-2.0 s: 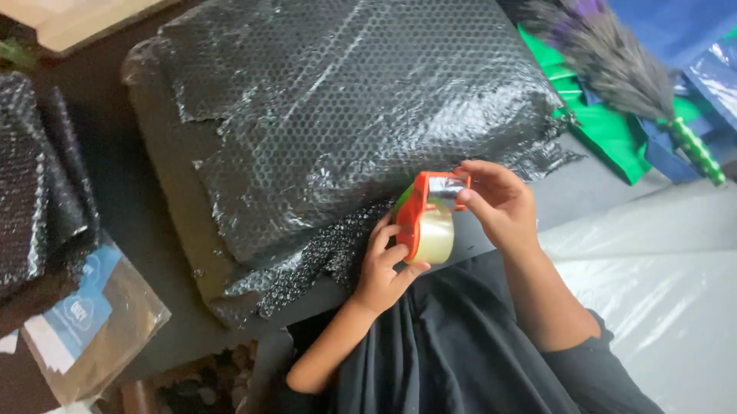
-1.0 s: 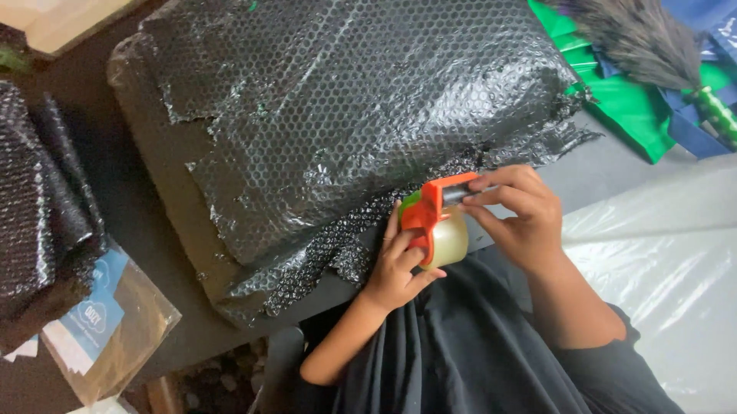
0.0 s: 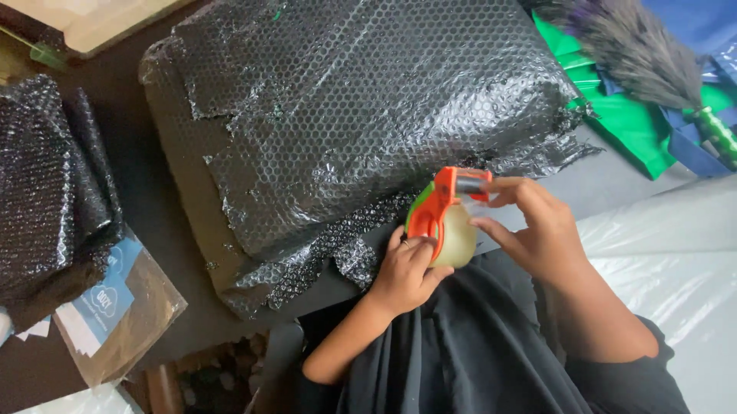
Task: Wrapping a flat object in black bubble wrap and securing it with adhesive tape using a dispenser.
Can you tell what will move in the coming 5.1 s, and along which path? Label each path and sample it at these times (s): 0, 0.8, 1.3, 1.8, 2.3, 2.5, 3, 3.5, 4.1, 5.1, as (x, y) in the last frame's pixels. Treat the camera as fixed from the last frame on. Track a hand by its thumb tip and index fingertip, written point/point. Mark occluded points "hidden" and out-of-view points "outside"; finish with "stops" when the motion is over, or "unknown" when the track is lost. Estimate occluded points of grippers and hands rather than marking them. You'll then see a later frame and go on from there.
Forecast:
orange tape dispenser with clear tape roll: (447, 221) (456, 268) (452, 276) (447, 283) (410, 305) (260, 317) (144, 293) (124, 302) stops
flat package in black bubble wrap: (357, 121) (357, 121) (357, 121) (357, 121) (357, 121) (357, 121) (357, 121) (357, 121) (342, 104) (331, 110)
strip of clear tape: hidden (532, 260) (522, 233) (499, 238) (473, 249) (465, 248) (382, 209) (205, 109) (220, 60) (205, 95)
left hand: (455, 271)/(435, 253) (453, 321)/(417, 300) (439, 336)/(401, 306) (429, 335)/(398, 309) (397, 360)/(369, 336) (283, 378)/(256, 312) (184, 295)/(167, 318) (196, 188)/(191, 160) (228, 176)/(224, 153) (209, 152)/(187, 130)
right hand: (475, 215)/(497, 209) (554, 261)/(583, 269) (547, 207)/(566, 212) (511, 210)/(536, 214) (474, 230)/(500, 239) (486, 236)/(506, 235) (395, 200)/(397, 188) (284, 136)/(222, 94) (276, 127)/(236, 56) (271, 135)/(214, 83)

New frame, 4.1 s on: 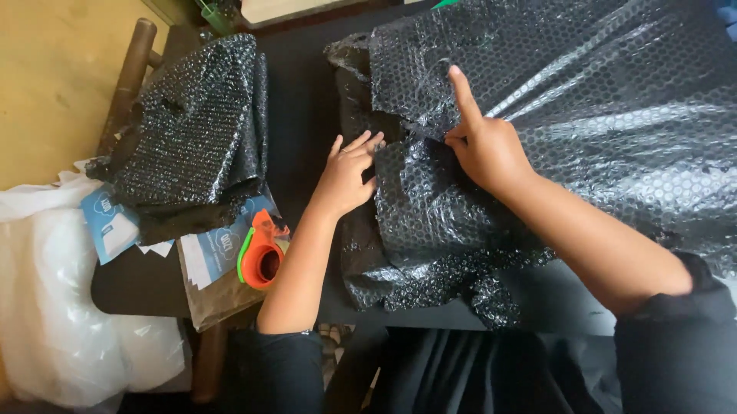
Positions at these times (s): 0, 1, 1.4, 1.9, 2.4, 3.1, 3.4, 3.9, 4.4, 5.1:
strip of clear tape: (435, 71) (413, 99) (411, 98) (387, 125) (388, 116) (392, 127) (395, 129) hidden hidden hidden
left hand: (387, 173)/(388, 151) (393, 149)/(377, 123) (404, 173)/(401, 119) (406, 175)/(393, 116) (407, 173)/(390, 115) (407, 173)/(386, 138) (409, 173)/(387, 137) (402, 172)/(379, 130) (401, 174)/(380, 136) (402, 173)/(389, 146)
right hand: (451, 142)/(458, 72) (447, 149)/(436, 92) (446, 148)/(428, 93) (444, 152)/(401, 112) (395, 118)/(402, 112) (409, 124)/(415, 121) (414, 132)/(421, 127) (379, 193)/(385, 134) (370, 205)/(378, 142) (375, 205)/(410, 133)

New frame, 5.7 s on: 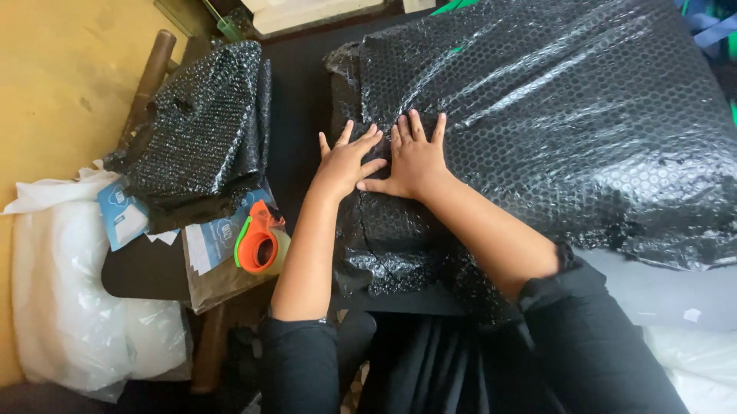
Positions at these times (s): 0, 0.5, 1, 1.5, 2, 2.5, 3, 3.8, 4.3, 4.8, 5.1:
orange tape dispenser with clear tape roll: (260, 241) (260, 241) (260, 241) (260, 241) (264, 242) (238, 245) (418, 270) (452, 272) (561, 293) (555, 295) (563, 288)
flat package in black bubble wrap: (536, 138) (544, 143) (539, 151) stops
left hand: (384, 164)/(381, 134) (370, 216)/(365, 191) (466, 261)/(467, 236) (472, 258)/(457, 222) (312, 246)/(273, 224) (283, 252)/(229, 255) (486, 330)/(454, 242) (513, 323)/(491, 250) (586, 337)/(565, 247) (583, 338)/(562, 249) (591, 336)/(558, 252)
right hand: (360, 187)/(394, 128) (544, 236)/(531, 202) (547, 238)/(544, 223) (521, 258)/(530, 216) (566, 310)/(571, 299) (565, 301)/(565, 289) (509, 321)/(509, 315) (528, 246)/(525, 248) (646, 291)/(684, 268) (618, 277)/(643, 261) (626, 271)/(635, 273)

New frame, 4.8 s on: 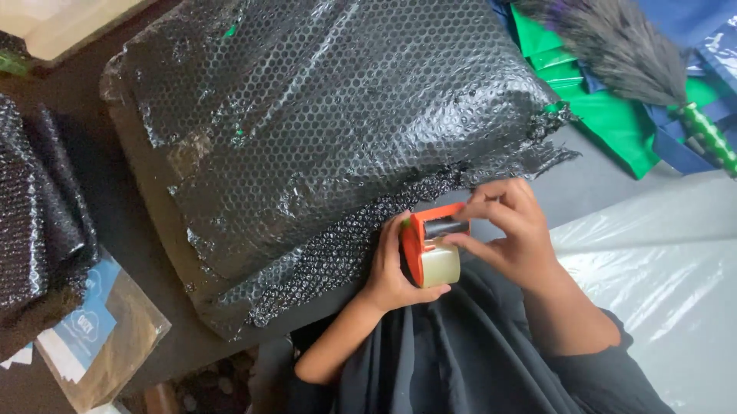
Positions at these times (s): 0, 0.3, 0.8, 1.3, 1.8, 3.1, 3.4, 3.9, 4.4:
orange tape dispenser with clear tape roll: (433, 246) (437, 238) (431, 231) (434, 243) (442, 239) (447, 262) (448, 272) (438, 267) (438, 267)
strip of clear tape: hidden hidden hidden hidden (476, 250) (478, 225) (535, 220) (681, 220) (660, 200)
left hand: (448, 291)/(405, 216) (454, 287)/(402, 221) (448, 283)/(443, 245) (462, 295)/(445, 247) (450, 297)/(443, 248) (456, 310)/(445, 280) (459, 317)/(452, 287) (453, 316)/(450, 278) (455, 317)/(448, 284)
right hand: (445, 235)/(457, 214) (454, 223)/(458, 225) (447, 219)/(452, 229) (450, 248)/(462, 260) (490, 254)/(514, 255) (466, 221)/(486, 217) (538, 198)/(556, 187) (697, 214)/outside (666, 196)/(699, 184)

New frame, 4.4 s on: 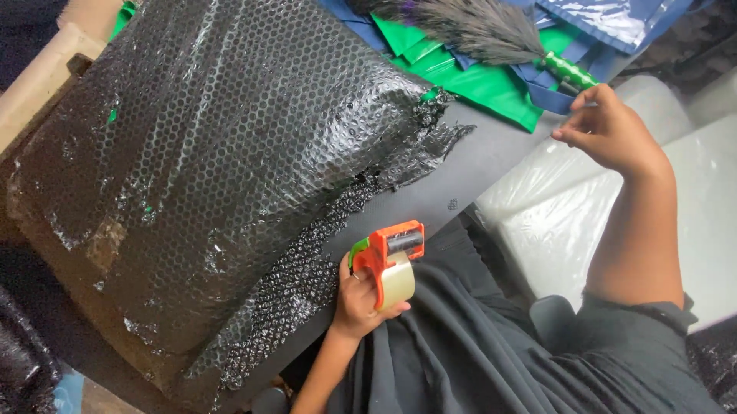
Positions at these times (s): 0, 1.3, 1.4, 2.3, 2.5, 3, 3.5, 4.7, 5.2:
orange tape dispenser with clear tape roll: (386, 265) (380, 264) (379, 264) (371, 259) (371, 258) (388, 286) (392, 287) (421, 292) (420, 283)
strip of clear tape: hidden hidden hidden hidden hidden hidden (416, 242) (519, 205) (534, 175)
left hand: (410, 307)/(395, 278) (408, 306)/(390, 269) (407, 305)/(389, 270) (407, 302)/(379, 261) (402, 305)/(379, 264) (413, 346)/(393, 300) (405, 355)/(386, 317) (426, 335)/(410, 318) (426, 324)/(404, 316)
right hand: (556, 133)/(578, 113) (393, 243)/(402, 214) (377, 244)/(385, 218) (370, 241)/(370, 237) (375, 244)/(380, 239) (401, 291)/(424, 285) (435, 221)/(460, 215) (531, 187)/(558, 184) (544, 165)/(563, 141)

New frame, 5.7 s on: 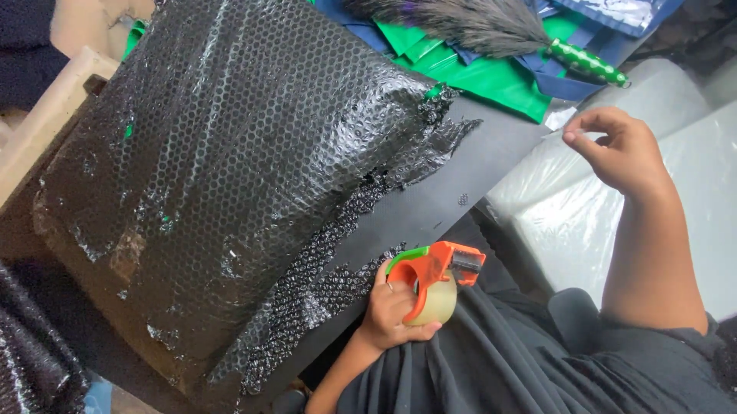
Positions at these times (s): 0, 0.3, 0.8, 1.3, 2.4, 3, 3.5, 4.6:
orange tape dispenser with clear tape roll: (433, 282) (433, 282) (433, 284) (410, 272) (370, 249) (360, 265) (369, 259) (380, 267)
strip of clear tape: (555, 147) (537, 150) (527, 148) (533, 154) stops
strip of clear tape: hidden hidden hidden hidden hidden hidden (370, 225) (425, 208)
left hand: (440, 324)/(418, 314) (442, 323)/(411, 317) (441, 324)/(409, 319) (423, 329)/(413, 277) (410, 291)/(382, 252) (403, 300)/(368, 261) (393, 305)/(379, 274) (400, 306)/(385, 283)
right hand: (567, 133)/(568, 135) (543, 142)/(551, 120) (529, 144)/(566, 130) (554, 140)/(581, 139) (367, 246)/(379, 251) (359, 308)/(390, 303) (368, 216)/(385, 210) (427, 195)/(438, 184)

